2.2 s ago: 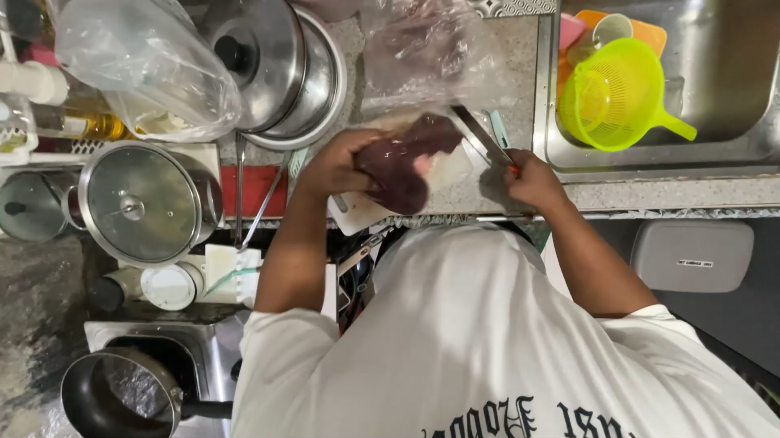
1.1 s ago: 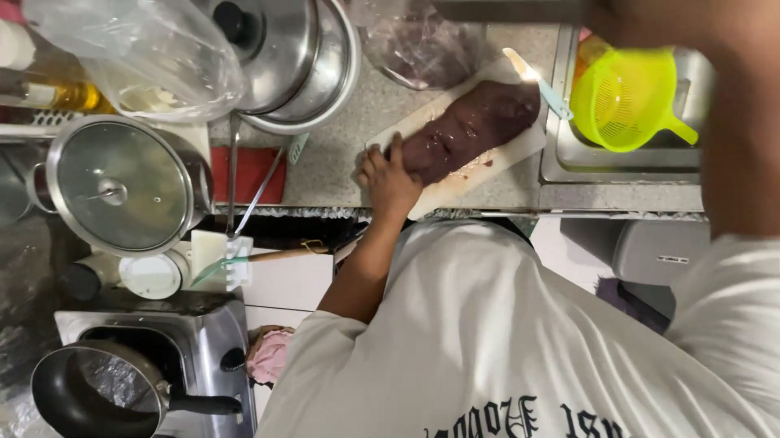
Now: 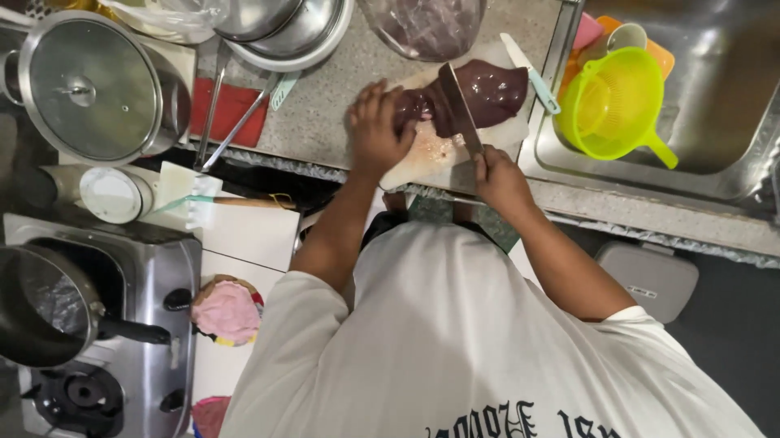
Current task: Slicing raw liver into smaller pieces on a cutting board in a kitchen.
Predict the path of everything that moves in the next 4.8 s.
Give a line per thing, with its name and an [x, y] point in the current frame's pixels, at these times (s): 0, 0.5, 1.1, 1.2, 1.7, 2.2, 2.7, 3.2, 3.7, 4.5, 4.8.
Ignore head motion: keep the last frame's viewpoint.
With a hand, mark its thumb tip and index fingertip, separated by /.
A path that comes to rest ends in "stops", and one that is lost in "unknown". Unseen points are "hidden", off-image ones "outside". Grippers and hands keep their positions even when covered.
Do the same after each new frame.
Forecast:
cleaver with orange handle: [464, 119] [437, 134] [450, 137] [449, 136] [462, 138] [530, 144] [460, 133] [429, 109] [400, 84] [432, 126] [441, 135]
main piece of raw liver: [461, 100] [456, 98] [467, 94] [467, 93] [467, 98] [455, 115] [400, 136] [380, 116] stops
left hand: [409, 124]/[398, 86] [399, 133]/[392, 90] [420, 129]/[402, 89] [409, 120]/[397, 79] [407, 124]/[407, 105] [442, 108]/[454, 100] [377, 115]/[367, 113] [423, 135]/[410, 119] [414, 132]/[409, 121] [412, 140]/[404, 130] [412, 140]/[406, 126]
right hand: [477, 158]/[480, 155] [449, 167]/[454, 170] [462, 173]/[467, 176] [462, 173]/[466, 176] [476, 174]/[479, 175] [532, 185]/[525, 180] [481, 166]/[481, 164] [450, 142]/[459, 146] [427, 118]/[440, 121] [458, 157]/[465, 151] [470, 167]/[477, 162]

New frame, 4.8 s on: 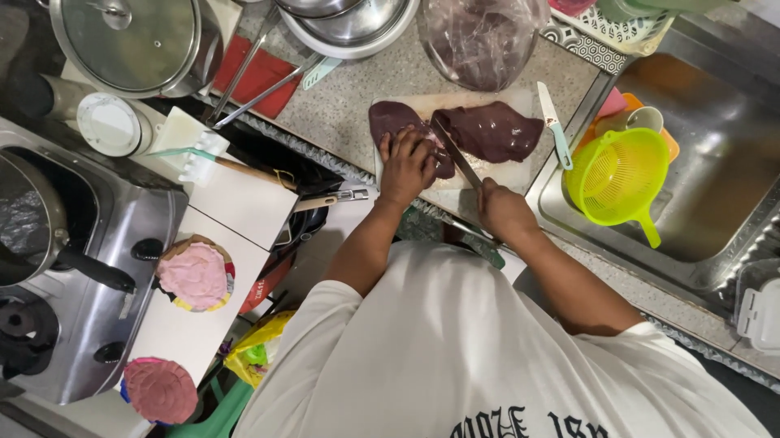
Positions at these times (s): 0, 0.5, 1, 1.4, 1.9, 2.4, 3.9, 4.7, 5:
cleaver with orange handle: [461, 161] [425, 113] [413, 108] [456, 153] [492, 183] [574, 233] [529, 205] [547, 198] [487, 172]
main piece of raw liver: [402, 128] [398, 128] [393, 123] [400, 127] [406, 129] [420, 141] [430, 159] [482, 143] [478, 142]
large cut piece of raw liver: [492, 130] [492, 130] [492, 130] [492, 130] [492, 130] [515, 124] [482, 35] stops
left hand: [432, 157]/[430, 142] [433, 157]/[432, 145] [433, 158]/[431, 146] [433, 158]/[429, 151] [444, 147]/[432, 138] [491, 123]/[508, 104] [413, 156]/[422, 137] [433, 143]/[426, 123] [423, 148]/[417, 139]
right hand: [479, 198]/[486, 195] [449, 148]/[455, 146] [444, 145]/[445, 139] [474, 185]/[475, 176] [513, 209]/[517, 208] [572, 262]/[567, 267] [536, 236]/[528, 244] [546, 236]/[544, 242] [496, 217]/[502, 216]

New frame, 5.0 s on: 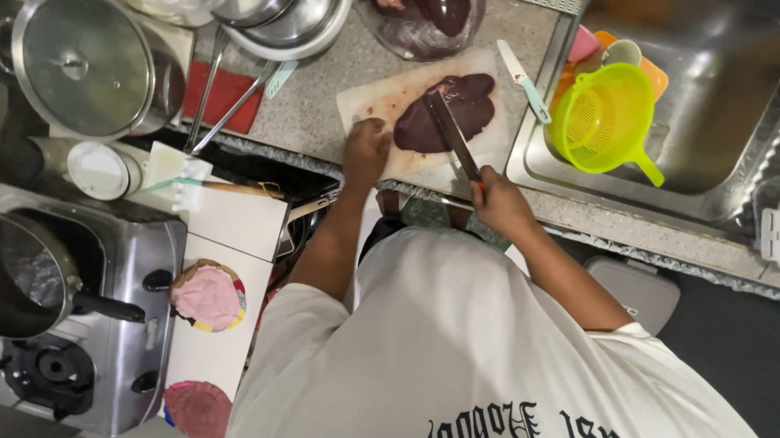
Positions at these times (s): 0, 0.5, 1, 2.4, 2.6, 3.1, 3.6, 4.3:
cleaver with orange handle: [457, 142] [428, 141] [424, 143] [416, 118] [417, 133] [418, 130] [432, 166] [433, 179]
small slice of raw liver: hidden hidden hidden hidden hidden hidden [409, 135] [402, 149]
left hand: [391, 132]/[384, 125] [417, 142]/[411, 131] [413, 148]/[409, 131] [415, 147]/[414, 141] [413, 148]/[414, 140] [409, 146]/[410, 137] [409, 146]/[403, 138] [390, 130]/[392, 121]
right hand: [474, 185]/[482, 184] [442, 185]/[448, 183] [433, 189]/[441, 187] [428, 168]/[432, 159] [428, 180]/[431, 167] [427, 179]/[432, 167] [444, 211]/[448, 209] [442, 227]/[450, 225]

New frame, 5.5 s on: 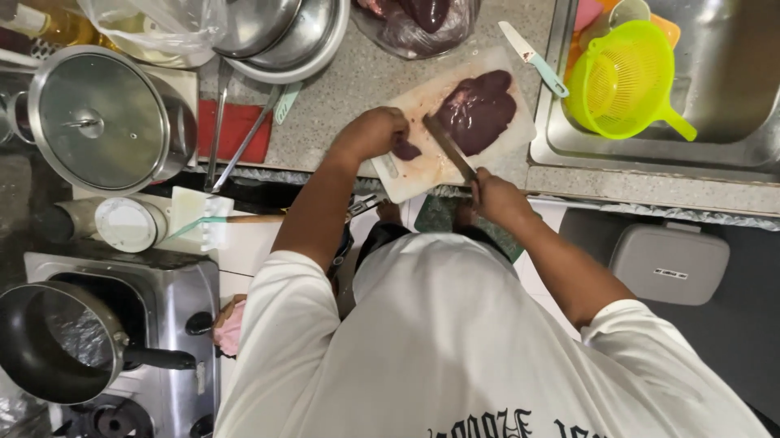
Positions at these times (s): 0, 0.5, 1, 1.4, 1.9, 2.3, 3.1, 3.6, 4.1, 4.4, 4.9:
cleaver with orange handle: [455, 155] [458, 145] [446, 141] [442, 131] [430, 127] [425, 122] [417, 120] [423, 134] [413, 126] [414, 130] [417, 140]
small slice of raw liver: [405, 148] [404, 124] [403, 122] stops
left hand: [397, 137]/[404, 138] [401, 124]/[393, 103] [404, 134]/[387, 109] stops
right hand: [475, 197]/[479, 182] [477, 183]/[469, 166] [470, 181]/[462, 172] [472, 173]/[461, 174] [462, 162]/[454, 175] [457, 159]/[455, 176] [451, 153]/[451, 163] [456, 168]/[460, 175] [447, 161]/[444, 179] [445, 168]/[440, 181] [445, 178]/[440, 199]

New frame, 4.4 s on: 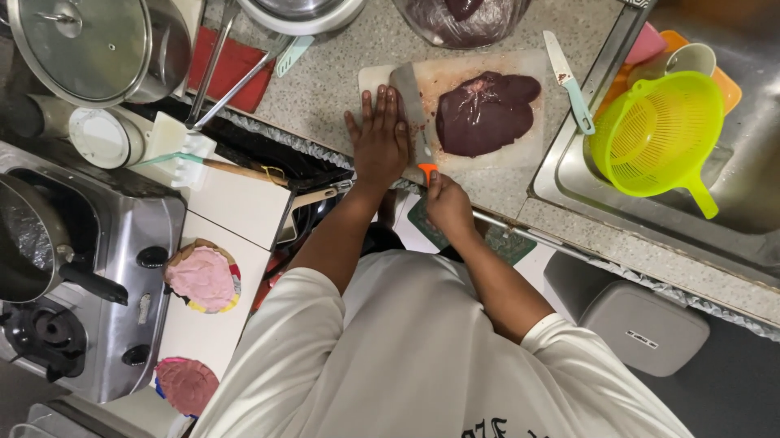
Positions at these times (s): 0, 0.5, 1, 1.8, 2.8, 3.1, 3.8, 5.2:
cleaver with orange handle: [416, 123] [416, 135] [414, 125] [410, 131] [568, 170] [586, 186] outside [540, 164]
small slice of raw liver: [401, 112] [401, 110] [403, 108] [403, 111] hidden hidden [655, 128] [650, 126]
left hand: [401, 122]/[391, 90] [400, 124]/[390, 90] [403, 124]/[392, 91] [405, 125]/[391, 90] [401, 108]/[404, 91] [392, 91]/[393, 78] [677, 121]/[695, 115] [486, 108]/[486, 84]
right hand: [436, 174]/[429, 184] [432, 184]/[424, 204] [427, 177]/[428, 188] [426, 180]/[420, 202] [578, 243]/[556, 254] [585, 256]/[559, 269] [754, 354]/[702, 351] [535, 223]/[539, 234]

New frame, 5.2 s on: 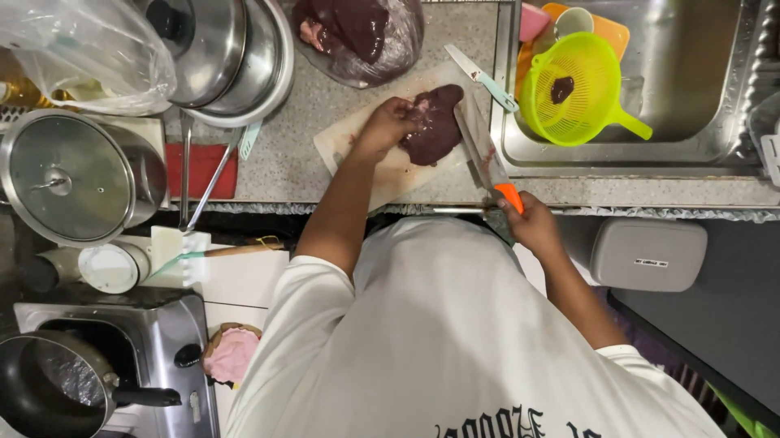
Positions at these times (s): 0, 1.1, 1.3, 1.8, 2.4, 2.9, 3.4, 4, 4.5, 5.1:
cleaver with orange handle: [483, 152] [432, 135] [430, 138] [425, 140] [418, 143] [407, 133] [411, 138] [402, 125] [404, 124] [492, 193]
left hand: [420, 125]/[413, 106] [416, 144]/[376, 125] [414, 150]/[384, 132] [399, 133]/[387, 106] [400, 135]/[387, 110] [402, 136]/[389, 110] [401, 135]/[387, 109] [399, 135]/[383, 111] [400, 134]/[382, 111] [381, 140]/[399, 120]
right hand: [499, 201]/[507, 210] [460, 191]/[469, 187] [461, 192]/[469, 187] [456, 194]/[464, 188] [443, 199]/[454, 197] [432, 188]/[442, 188] [431, 191]/[443, 186] [425, 180]/[437, 173] [428, 182]/[440, 174] [527, 244]/[536, 232]

